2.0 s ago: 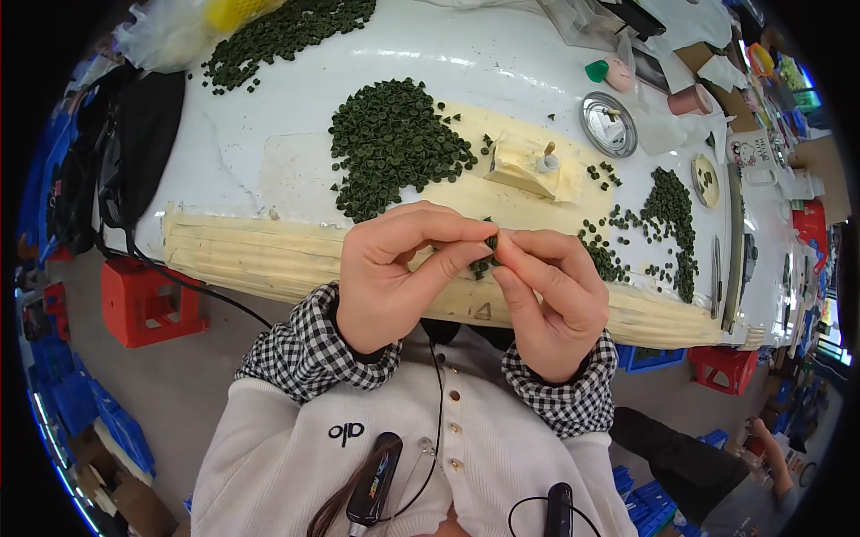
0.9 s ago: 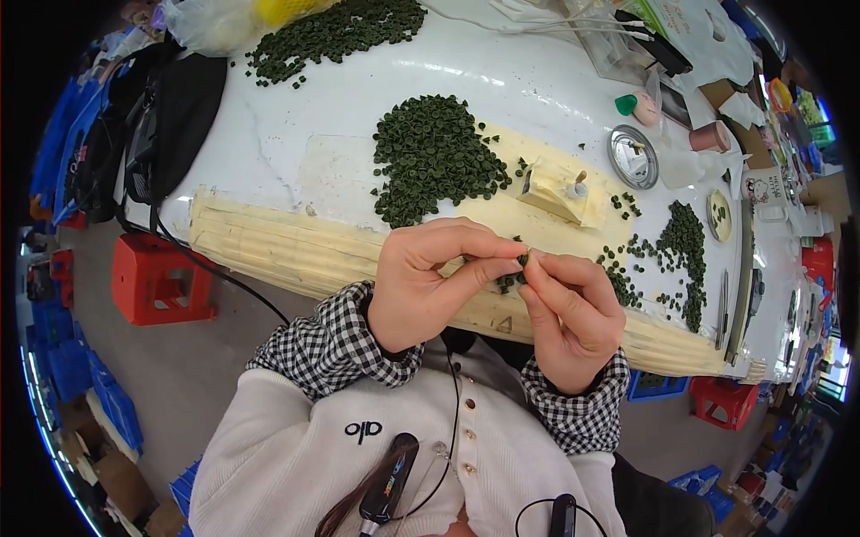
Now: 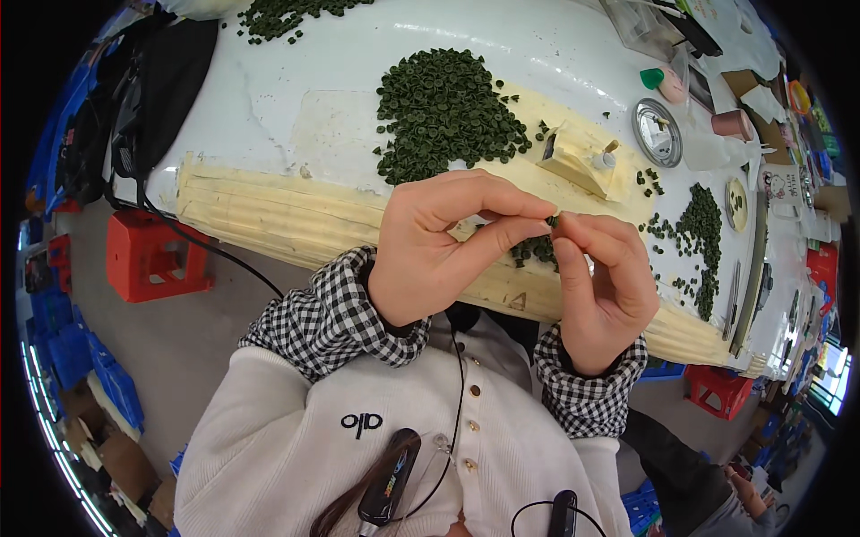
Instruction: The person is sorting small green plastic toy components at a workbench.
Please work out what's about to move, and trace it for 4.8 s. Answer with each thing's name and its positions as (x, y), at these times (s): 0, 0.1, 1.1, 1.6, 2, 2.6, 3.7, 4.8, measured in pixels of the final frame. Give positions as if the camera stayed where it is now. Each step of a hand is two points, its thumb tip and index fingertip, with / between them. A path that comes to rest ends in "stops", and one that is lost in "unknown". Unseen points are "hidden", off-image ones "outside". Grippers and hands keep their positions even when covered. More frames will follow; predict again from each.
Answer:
needle glue applicator: (610, 148) (610, 148) (610, 148) (613, 149) (646, 185) (575, 205) (616, 147) (616, 147)
small green plastic assembly: (552, 220) (552, 221) (547, 225) (535, 203) (538, 205) (541, 208) (541, 210) (544, 225)
left hand: (520, 231)/(543, 212) (520, 229)/(543, 209) (523, 233)/(540, 217) (515, 214)/(525, 190) (507, 216)/(525, 194) (509, 220)/(528, 198) (512, 220)/(533, 197) (515, 233)/(535, 214)
right hand: (555, 244)/(567, 216) (558, 243)/(571, 212) (546, 251)/(556, 225) (627, 157)/(641, 141) (662, 185)/(673, 177) (601, 192)/(600, 181) (544, 258)/(546, 209) (545, 256)/(553, 214)

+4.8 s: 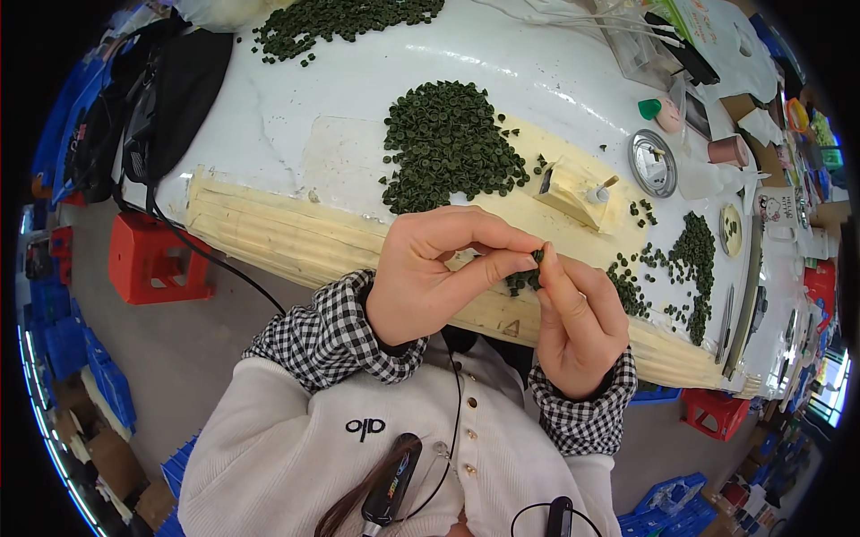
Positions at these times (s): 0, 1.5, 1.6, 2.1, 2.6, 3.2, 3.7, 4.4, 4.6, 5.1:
small green plastic cone: hidden hidden hidden hidden hidden (537, 268) (552, 280) (549, 286) (548, 284) (547, 271)
small green plastic insert: hidden hidden hidden hidden (601, 301) (574, 293) (570, 291) (553, 290) (552, 288) (550, 272)
left hand: (510, 264)/(529, 247) (471, 244)/(490, 229) (446, 228)/(463, 210) (441, 215)/(443, 204) (442, 202)/(442, 192) (525, 271)/(543, 258) (531, 289)/(543, 272) (531, 288)/(539, 280) (529, 287)/(538, 275) (524, 283)/(542, 258)
right hand: (538, 285)/(545, 247) (630, 281)/(636, 270) (616, 287)/(624, 279) (599, 287)/(606, 279) (610, 304)/(600, 288) (575, 304)/(576, 276) (559, 301)/(573, 280) (547, 300)/(556, 286) (542, 298)/(555, 273) (539, 300)/(552, 269)

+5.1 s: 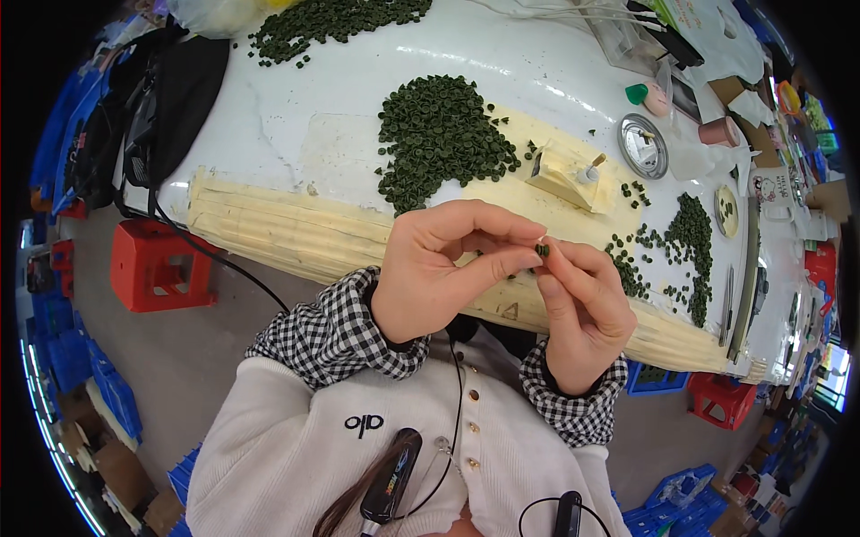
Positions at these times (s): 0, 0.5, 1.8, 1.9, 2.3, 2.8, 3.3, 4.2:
needle glue applicator: (598, 161) (598, 161) (589, 166) (588, 166) (561, 224) (557, 222) (597, 172) (591, 172)
small green plastic cone: (542, 250) (539, 252) (526, 222) (525, 221) (531, 228) (528, 225) (525, 221) (527, 228)
small green plastic insert: (544, 251) (542, 252) (528, 223) stops
left hand: (519, 262)/(536, 237) (517, 261)/(532, 241) (506, 234)/(519, 214) stops
right hand: (536, 280)/(547, 248) (537, 279)/(542, 250) (602, 168)/(614, 157) (606, 169)/(616, 161) (589, 215)/(586, 200) (583, 211)/(584, 202) (615, 166)/(625, 165) (533, 273)/(530, 233)

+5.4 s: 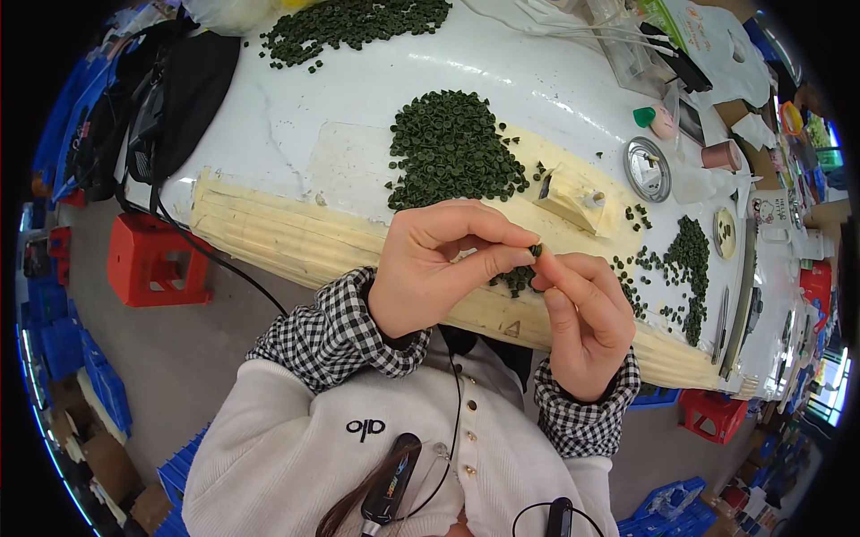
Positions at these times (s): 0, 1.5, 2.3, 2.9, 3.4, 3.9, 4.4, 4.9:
small green plastic insert: hidden hidden hidden (569, 273) (555, 271) (550, 267) stops
right hand: (546, 288)/(542, 251) (590, 292)/(598, 282) (595, 298)/(604, 288) (570, 285)/(568, 261) (551, 282)/(560, 266) (543, 283)/(554, 264) (533, 295)/(538, 266) (535, 292)/(546, 263)

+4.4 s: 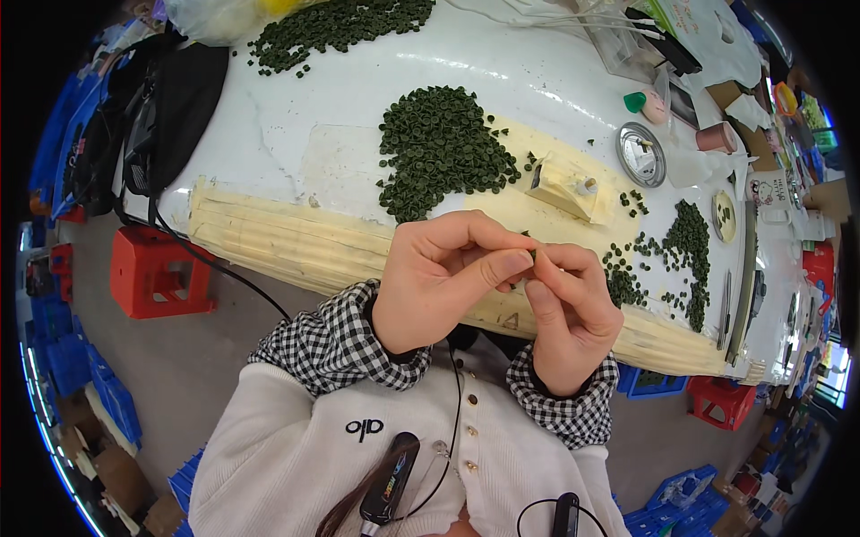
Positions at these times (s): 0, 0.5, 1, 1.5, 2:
small green plastic cone: (531, 255) (533, 253) (532, 257) (532, 253) (470, 179)
small green plastic insert: (533, 256) (537, 254) (535, 258) (535, 254) (473, 180)
left hand: (515, 258)/(529, 248) (516, 263)/(532, 236) (514, 265)/(526, 248) (511, 257)/(520, 240) (452, 189)/(463, 170)
right hand: (528, 286)/(531, 255) (530, 283)/(539, 252) (528, 285)/(534, 255) (532, 283)/(539, 254) (528, 364)/(519, 362)

